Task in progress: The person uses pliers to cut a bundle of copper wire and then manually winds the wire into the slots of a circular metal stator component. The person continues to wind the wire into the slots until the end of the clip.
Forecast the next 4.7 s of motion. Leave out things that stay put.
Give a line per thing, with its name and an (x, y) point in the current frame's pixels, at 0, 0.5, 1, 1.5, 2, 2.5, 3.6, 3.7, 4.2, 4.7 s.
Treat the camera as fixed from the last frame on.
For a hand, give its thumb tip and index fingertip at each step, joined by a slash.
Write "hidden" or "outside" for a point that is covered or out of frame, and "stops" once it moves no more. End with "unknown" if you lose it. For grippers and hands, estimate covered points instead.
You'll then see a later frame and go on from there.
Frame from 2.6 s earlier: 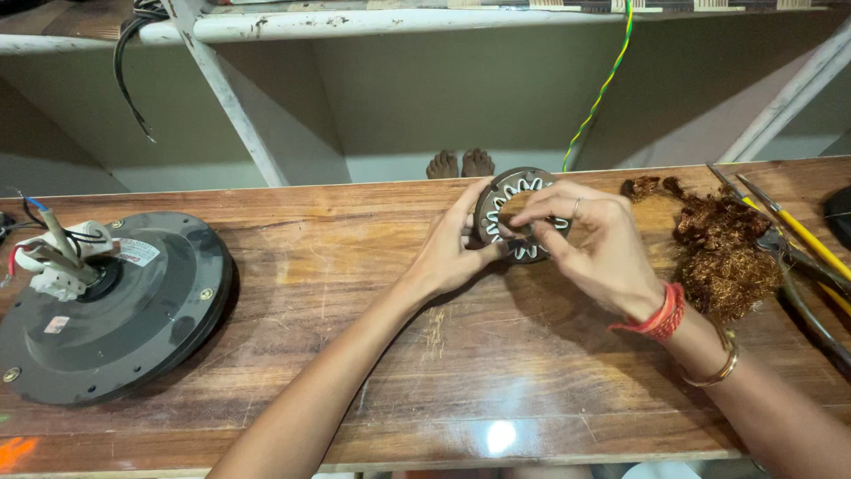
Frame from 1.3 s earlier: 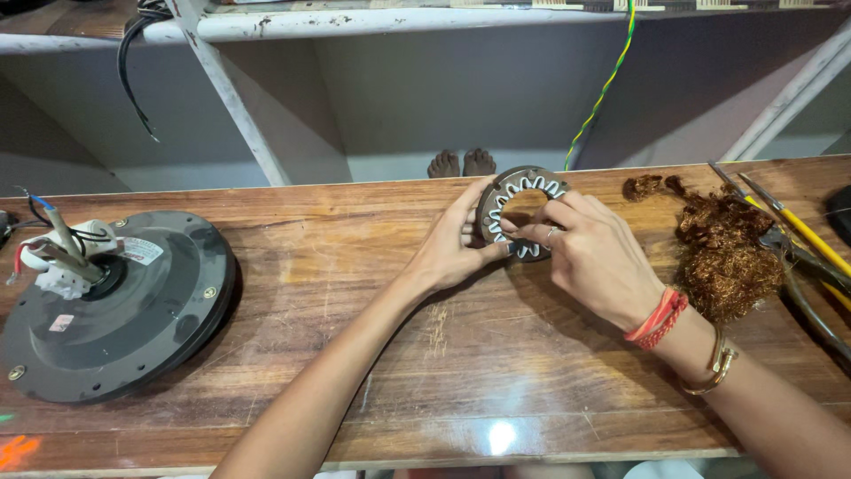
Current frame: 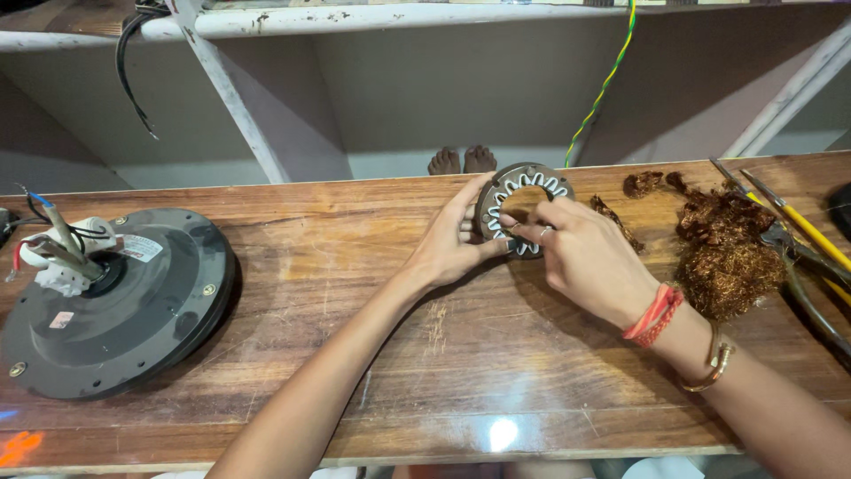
left hand: (509, 247)/(497, 170) (512, 253)/(504, 173) (510, 256)/(506, 177) (509, 255)/(503, 174) (510, 252)/(504, 173) (508, 256)/(504, 175) (513, 266)/(509, 176) stops
right hand: (555, 254)/(514, 223) (545, 258)/(517, 226) (531, 236)/(510, 222) (527, 233)/(508, 219) (534, 254)/(528, 235) (529, 254)/(515, 240) (526, 256)/(523, 248) (527, 257)/(524, 249) (526, 257)/(526, 249) (527, 266)/(525, 262)

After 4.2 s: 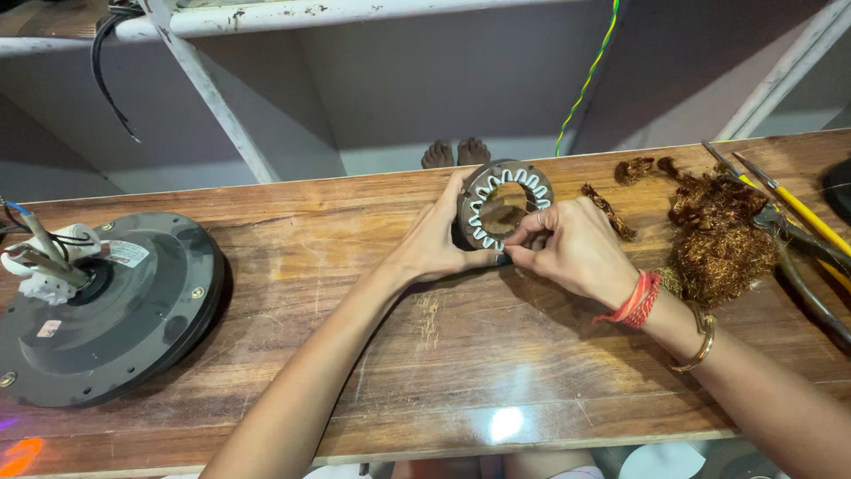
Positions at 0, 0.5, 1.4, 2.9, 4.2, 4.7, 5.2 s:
right hand: (515, 249)/(515, 241) (516, 258)/(515, 254) (527, 158)/(509, 184) (605, 242)/(583, 236) unknown

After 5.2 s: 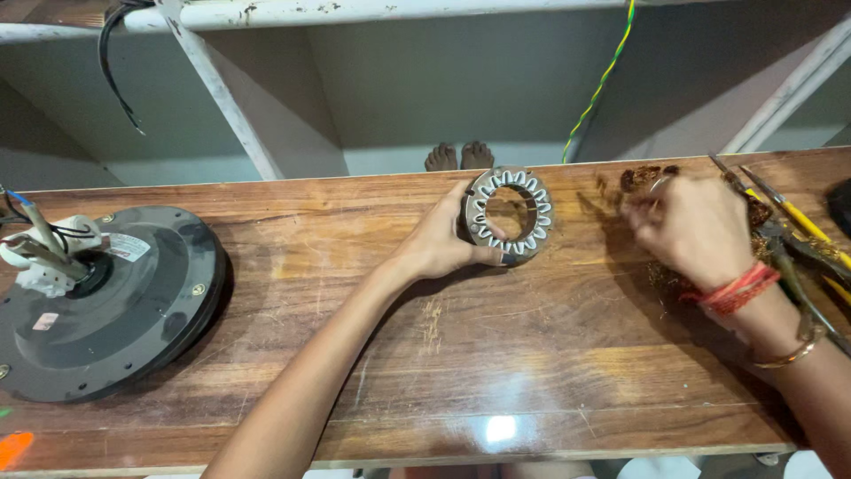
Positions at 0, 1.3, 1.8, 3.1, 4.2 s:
circular metal stator ring: (508, 216) (512, 232) (518, 243) stops
small elongated copper wire bundle: (622, 208) (527, 222) (530, 223) (576, 173) hidden
left hand: (501, 263)/(489, 181) (510, 278)/(481, 234) (516, 290)/(479, 176) (513, 229)/(525, 200) (504, 214)/(513, 209)
right hand: (634, 204)/(633, 200) (559, 231)/(546, 207) (553, 236)/(541, 212) (587, 188)/(566, 187) (557, 228)/(537, 208)

